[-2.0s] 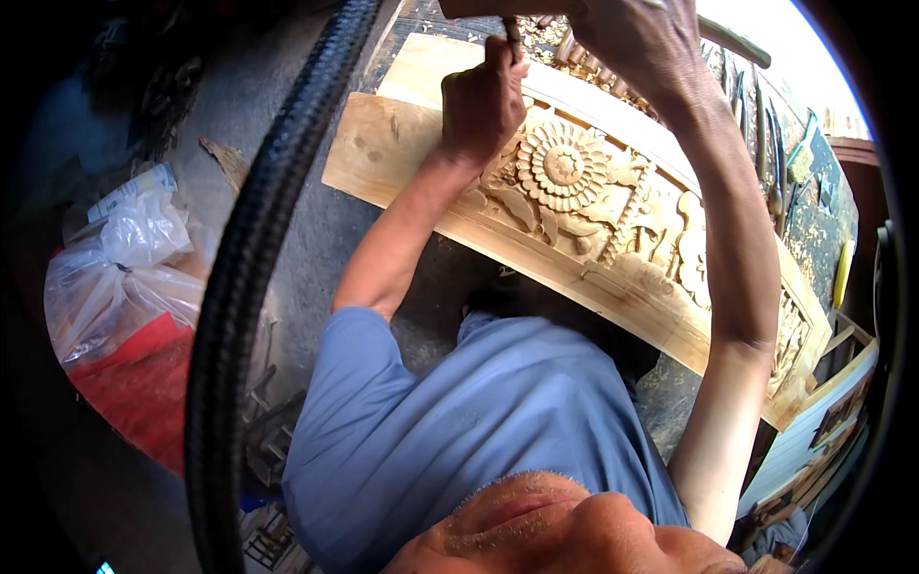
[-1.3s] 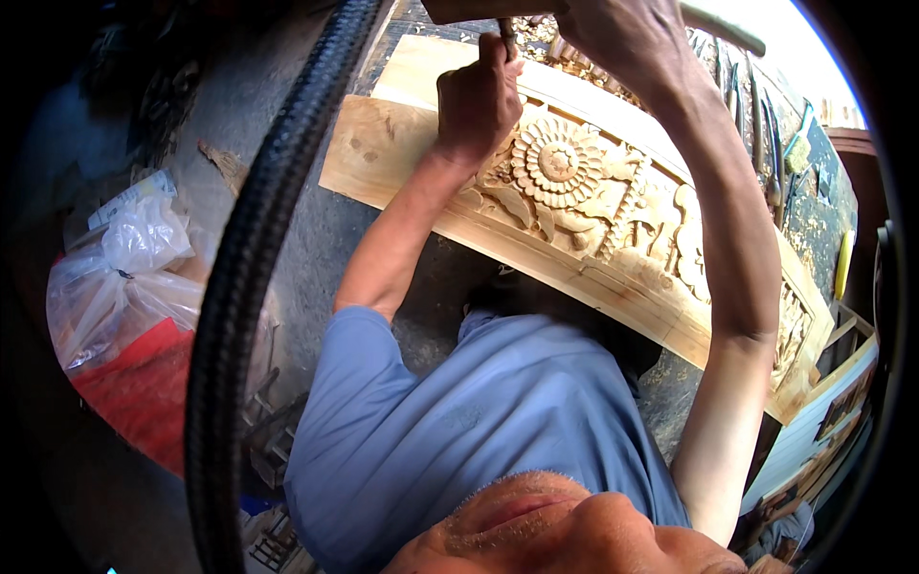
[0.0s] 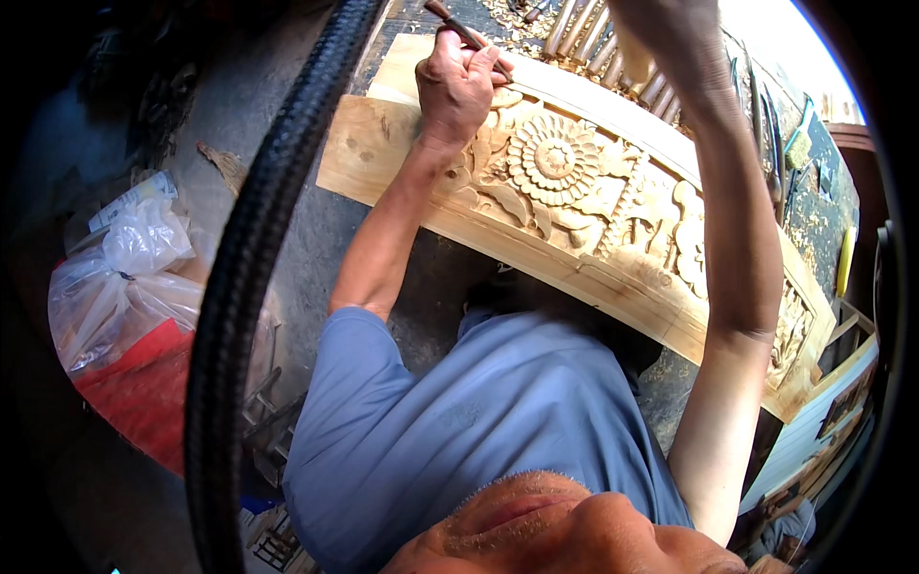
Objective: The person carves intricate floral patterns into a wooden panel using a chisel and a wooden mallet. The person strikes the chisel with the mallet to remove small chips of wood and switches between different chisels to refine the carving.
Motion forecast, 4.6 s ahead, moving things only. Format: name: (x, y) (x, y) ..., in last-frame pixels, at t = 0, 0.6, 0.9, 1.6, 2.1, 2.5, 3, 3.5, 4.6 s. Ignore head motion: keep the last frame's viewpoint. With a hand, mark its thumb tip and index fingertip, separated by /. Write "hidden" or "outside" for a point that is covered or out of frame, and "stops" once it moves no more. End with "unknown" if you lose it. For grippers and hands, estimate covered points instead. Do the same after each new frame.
wooden-handled carving chisel: (470, 37) (502, 37) (486, 36) (474, 42) (498, 40) (504, 43) (519, 48) (525, 16) (484, 38)
wooden mallet: (632, 43) (565, 6) hidden hidden hidden hidden (585, 22) (702, 233) (685, 247)
left hand: (494, 46)/(484, 47) (511, 53)/(503, 49) (510, 48)/(500, 47) (507, 51)/(495, 49) (516, 52)/(505, 52) (525, 59)/(512, 55) (529, 61)/(519, 56) (558, 31)/(554, 33) (519, 40)/(508, 44)
right hand: outside outside outside outside outside outside outside (691, 218)/(725, 191) (676, 252)/(702, 208)

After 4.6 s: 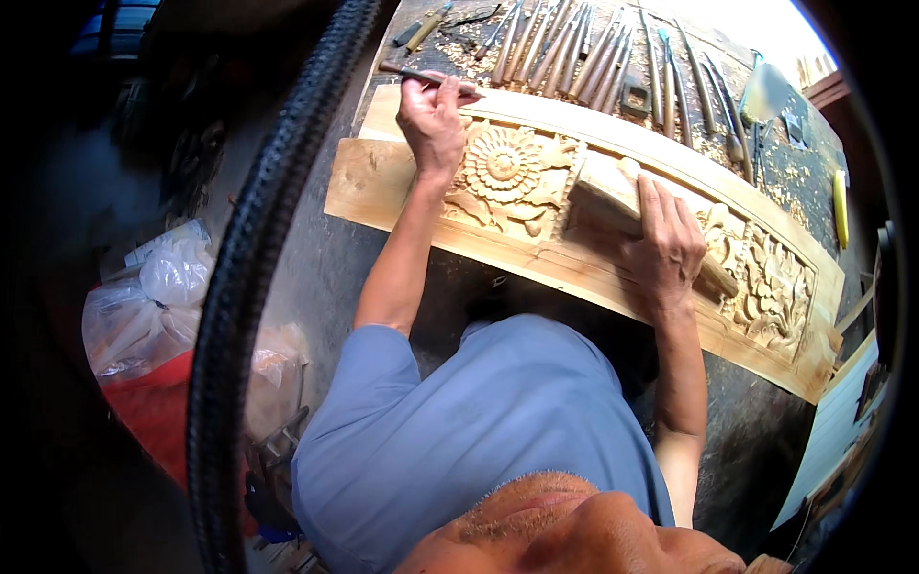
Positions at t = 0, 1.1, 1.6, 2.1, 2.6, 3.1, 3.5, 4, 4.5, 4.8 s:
wooden-handled carving chisel: (429, 79) (442, 88) (442, 88) (419, 100) (434, 101) (442, 96) (433, 95) (456, 96) (432, 93) (451, 83)
wooden mallet: (642, 220) (540, 14) (505, 4) outside (437, 11) (442, 24) (439, 15) (458, 38) (466, 29) (472, 24)
left hand: (456, 74)/(450, 79) (464, 87)/(461, 90) (460, 90)/(455, 89) (441, 95)/(436, 96) (455, 100)/(452, 99) (463, 97)/(458, 100) (455, 94)/(451, 97) (463, 92)/(459, 93) (452, 87)/(448, 92) (464, 86)/(458, 89)
right hand: (639, 229)/(644, 175) (540, 5)/outside outside outside (449, 3)/outside (453, 17)/outside (453, 11)/outside (454, 25)/(427, 3) outside outside

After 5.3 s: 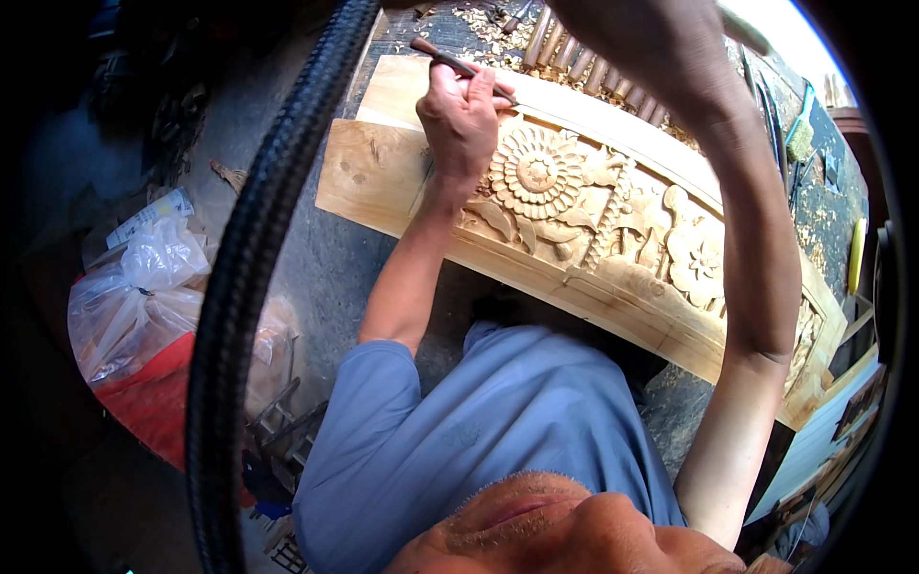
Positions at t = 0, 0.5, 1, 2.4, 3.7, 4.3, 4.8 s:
wooden-handled carving chisel: (465, 70) (470, 67) (500, 64) (490, 65) (492, 68) stops
wooden mallet: (574, 4) hidden hidden (759, 56) hidden (680, 80) (739, 80)
left hand: (491, 68)/(486, 72) (497, 67)/(492, 72) (520, 73)/(511, 75) (514, 68)/(506, 71) (518, 71)/(511, 76) stops

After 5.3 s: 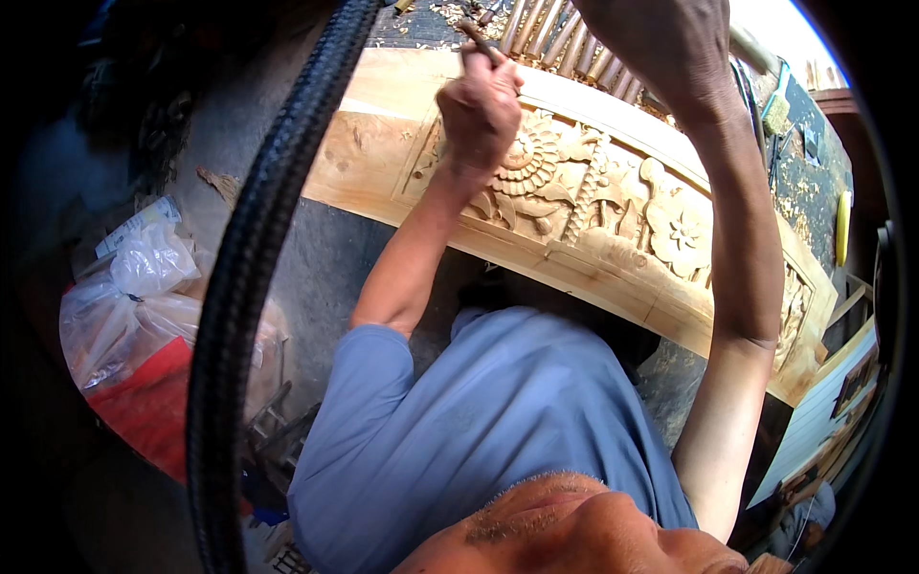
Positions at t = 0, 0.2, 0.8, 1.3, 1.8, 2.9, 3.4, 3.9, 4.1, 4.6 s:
wooden-handled carving chisel: (490, 53) (468, 62) (508, 62) (500, 60) (481, 61) (507, 58) (416, 53) (641, 32) (671, 48) (668, 60)
wooden mallet: (740, 43) (628, 59) (570, 21) (581, 3) hidden (608, 19) (696, 78) (698, 273) stops
left hand: (508, 62)/(500, 62) (493, 62)/(486, 67) (521, 68)/(512, 65) (513, 65)/(509, 67) (502, 60)/(498, 66) (526, 68)/(517, 65) (443, 54)/(447, 59) (656, 52)/(652, 51) (683, 62)/(679, 59) (668, 67)/(665, 70)
right hand: outside outside outside outside outside outside (696, 97)/(711, 43) (679, 264)/(728, 245) (677, 259)/(727, 242) (672, 260)/(727, 239)

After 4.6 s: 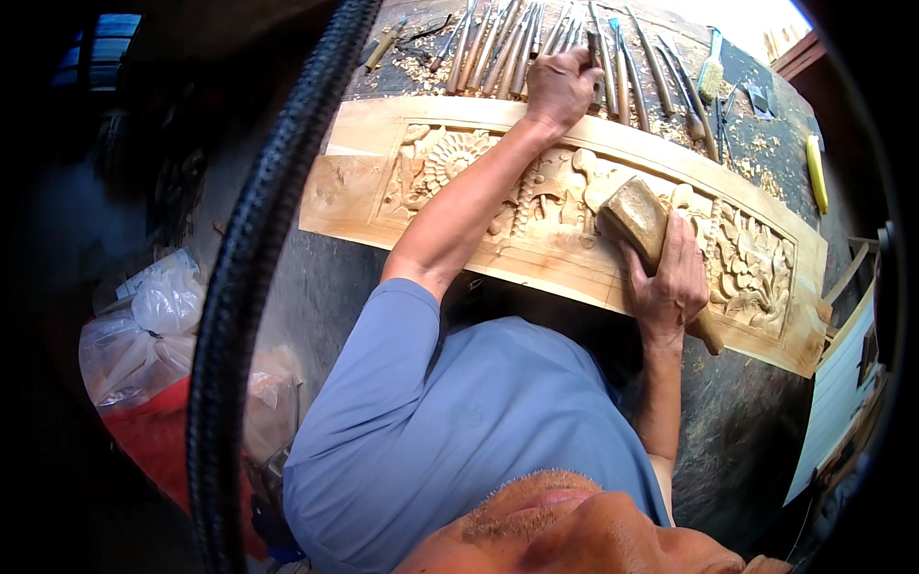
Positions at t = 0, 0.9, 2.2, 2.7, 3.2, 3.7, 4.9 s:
wooden-handled carving chisel: (593, 60) (433, 99) (440, 94) (440, 95) (443, 97) (469, 97) (482, 98)
wooden mallet: (653, 251) (643, 160) (513, 42) (613, 24) (546, 70) (505, 52) (512, 52)
left hand: (594, 67)/(593, 70) (453, 98)/(453, 102) (460, 97)/(451, 101) (463, 98)/(454, 101) (465, 100)/(456, 102) (481, 98)/(469, 95) (491, 100)/(481, 97)
right hand: (629, 242)/(676, 206) (633, 149)/(623, 129) (497, 19)/outside outside (484, 8)/outside (502, 24)/(459, 4) (510, 28)/(472, 7)

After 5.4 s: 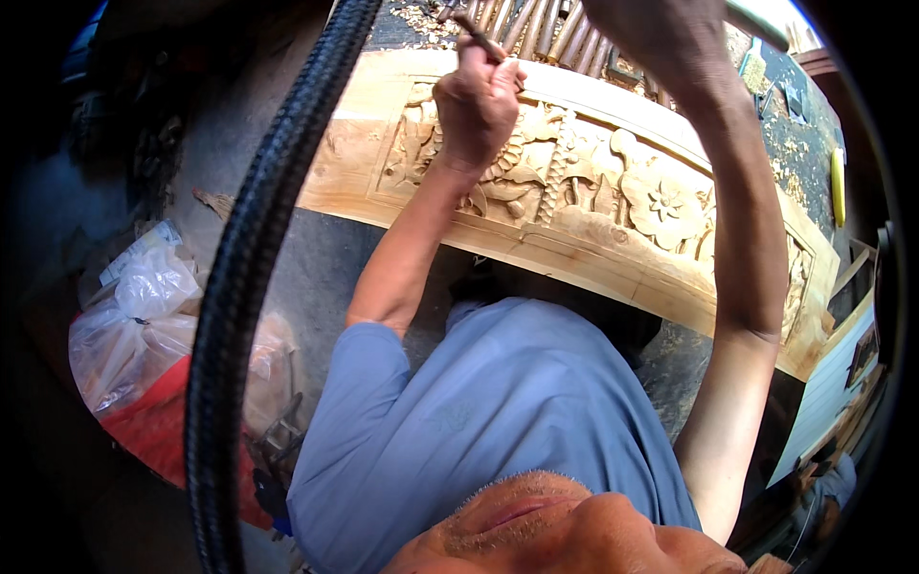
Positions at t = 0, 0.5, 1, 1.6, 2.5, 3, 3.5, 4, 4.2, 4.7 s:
wooden-handled carving chisel: (490, 49) (482, 51) (508, 54) (491, 50) (500, 48) (527, 50) (526, 56) (515, 51) (538, 61) (546, 66)
wooden mallet: (747, 23) (657, 7) (570, 10) (605, 24) (661, 52) (609, 17) (614, 19) (610, 25) (608, 28) (619, 34)
left hand: (512, 59)/(498, 55) (509, 58)/(497, 58) (524, 63)/(513, 60) (516, 58)/(506, 59) (526, 62)/(517, 59) (543, 67)/(535, 62) (540, 68)/(529, 65) (542, 63)/(531, 63) (551, 69)/(535, 64) (554, 73)/(543, 67)

